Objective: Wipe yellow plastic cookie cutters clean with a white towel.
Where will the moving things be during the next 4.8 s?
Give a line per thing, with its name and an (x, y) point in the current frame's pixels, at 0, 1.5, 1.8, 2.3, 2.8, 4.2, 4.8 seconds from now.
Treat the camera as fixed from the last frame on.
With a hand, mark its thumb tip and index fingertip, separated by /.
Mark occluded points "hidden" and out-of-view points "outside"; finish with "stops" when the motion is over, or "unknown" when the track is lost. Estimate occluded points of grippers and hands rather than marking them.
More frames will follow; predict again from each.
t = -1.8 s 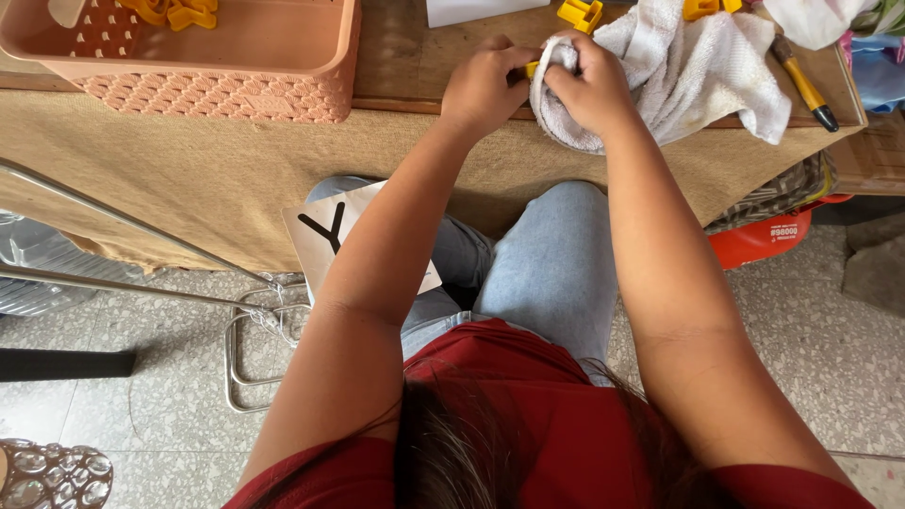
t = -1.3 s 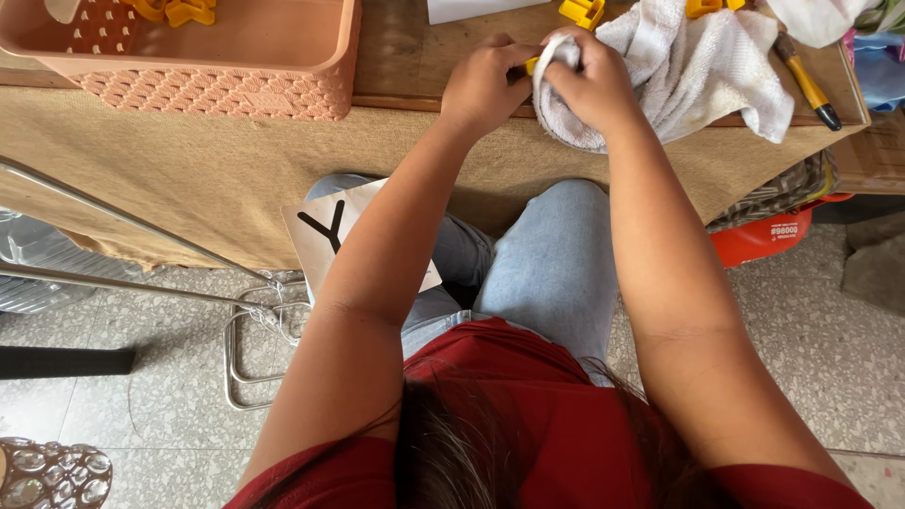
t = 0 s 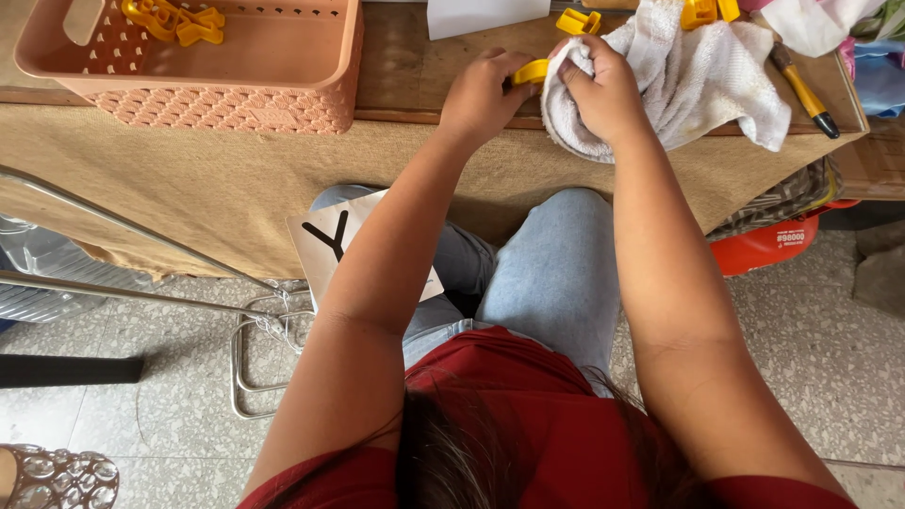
right hand: (556, 66)/(556, 53) (552, 73)/(544, 49) (550, 74)/(540, 42) (557, 67)/(546, 42) (534, 86)/(543, 47) (551, 65)/(540, 47) (550, 70)/(537, 43)

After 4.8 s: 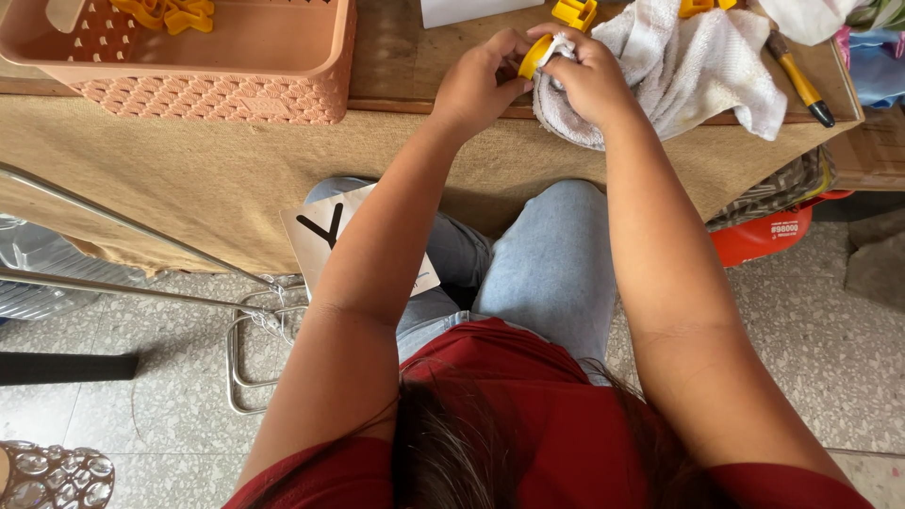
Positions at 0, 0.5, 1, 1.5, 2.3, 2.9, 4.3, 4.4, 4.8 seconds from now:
left hand: (531, 86)/(528, 57) (529, 87)/(520, 63) (534, 57)/(527, 37) (517, 31)/(514, 13) (536, 68)/(538, 34) (535, 85)/(549, 41) (528, 88)/(526, 44) (530, 87)/(529, 39) (535, 88)/(534, 42)
right hand: (544, 63)/(531, 35) (550, 66)/(533, 30) (537, 62)/(538, 10) (531, 68)/(544, 13) (527, 76)/(534, 27) (532, 81)/(530, 30) (533, 73)/(525, 35) (533, 75)/(525, 32) (546, 69)/(527, 31)

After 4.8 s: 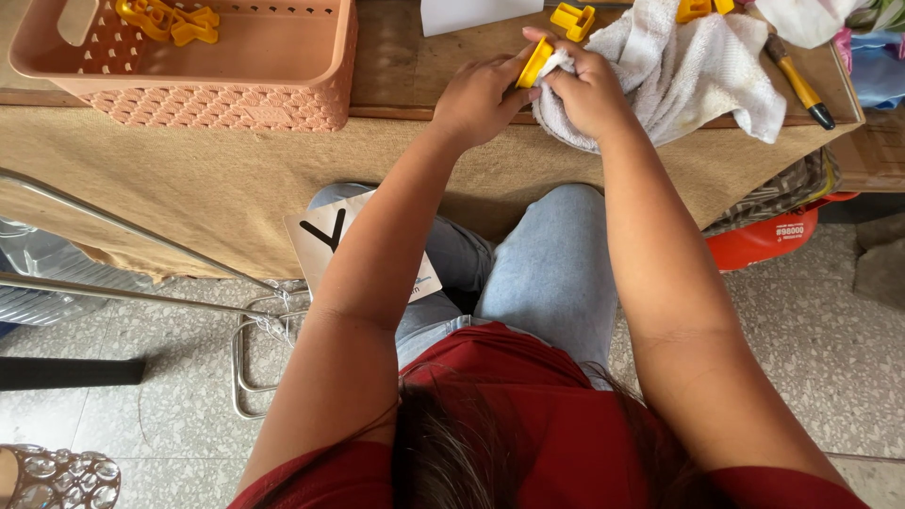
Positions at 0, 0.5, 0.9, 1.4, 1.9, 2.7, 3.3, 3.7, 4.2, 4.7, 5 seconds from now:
round yellow cookie cutter: (534, 62) (529, 44) (530, 46) (536, 52) (532, 50) (533, 51) (530, 52) (535, 55) (543, 46) (530, 52) (532, 51)
white towel: (662, 75) (666, 77) (667, 77) (663, 78) (663, 79) (684, 75) (680, 72) (678, 75) (684, 67) (677, 73) (677, 64)
left hand: (536, 92)/(535, 46) (525, 56)/(520, 63) (524, 56)/(522, 67) (529, 65)/(526, 66) (529, 72)/(517, 50) (518, 59)/(527, 25) (517, 58)/(517, 36) (525, 60)/(522, 40) (530, 65)/(527, 46) (517, 47)/(523, 20) (521, 55)/(526, 20)
right hand: (547, 73)/(527, 36) (548, 66)/(548, 36) (543, 71)/(551, 39) (538, 74)/(554, 45) (546, 69)/(551, 49) (560, 63)/(562, 36) (572, 45)/(560, 34) (563, 59)/(564, 37) (579, 48)/(568, 32) (565, 57)/(564, 31) (563, 55)/(563, 33)

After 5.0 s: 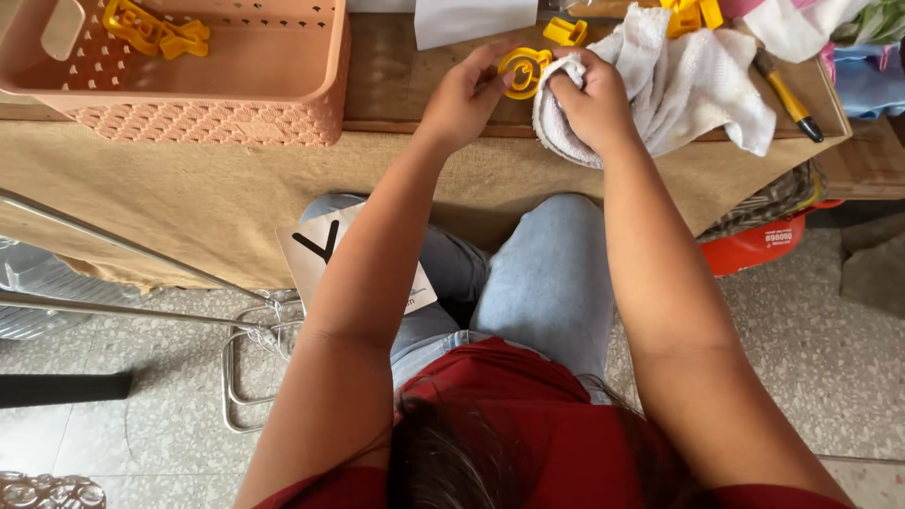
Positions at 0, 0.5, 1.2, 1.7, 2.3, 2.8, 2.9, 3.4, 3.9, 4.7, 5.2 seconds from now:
round yellow cookie cutter: (523, 72) (521, 68) (529, 68) (527, 77) (520, 76) (519, 85) (517, 85) (512, 89) (507, 93) (514, 90) (519, 82)
left hand: (512, 76)/(517, 43) (505, 69)/(510, 46) (524, 85)/(517, 55) (536, 106)/(523, 61) (513, 104)/(515, 50) (515, 112)/(525, 54) (517, 112)/(525, 55) (513, 113)/(523, 56) (509, 114)/(514, 62) stops
right hand: (553, 76)/(552, 55) (570, 60)/(560, 45) (556, 74)/(547, 52) (555, 80)/(536, 53) (521, 96)/(529, 59) (538, 72)/(537, 70) (536, 76)/(537, 68) (514, 84)/(532, 59) (520, 79)/(531, 71) (530, 66)/(536, 74) (523, 106)/(527, 67)

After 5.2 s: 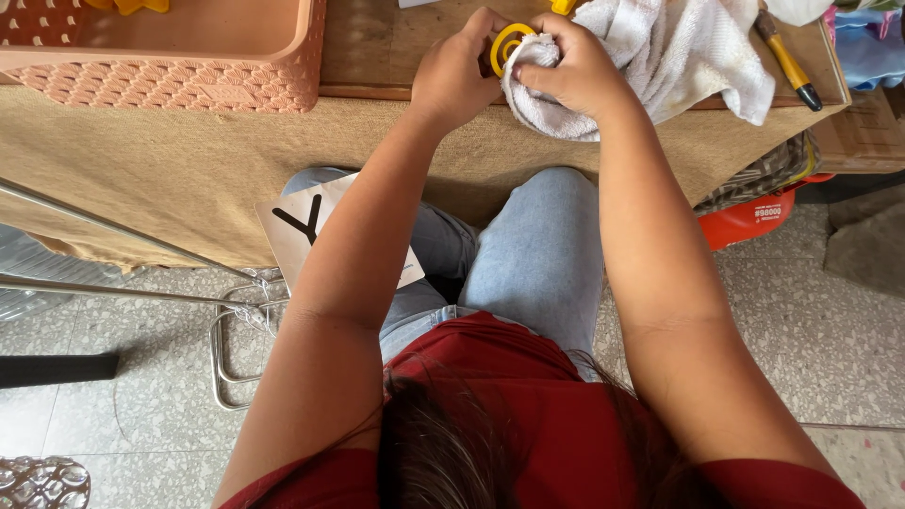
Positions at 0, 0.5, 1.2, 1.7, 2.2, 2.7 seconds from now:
right hand: (516, 73)/(520, 31) (538, 40)/(527, 20) (548, 36)/(534, 19) (536, 35)/(539, 24) (511, 55)/(524, 28) (525, 39)/(526, 28)

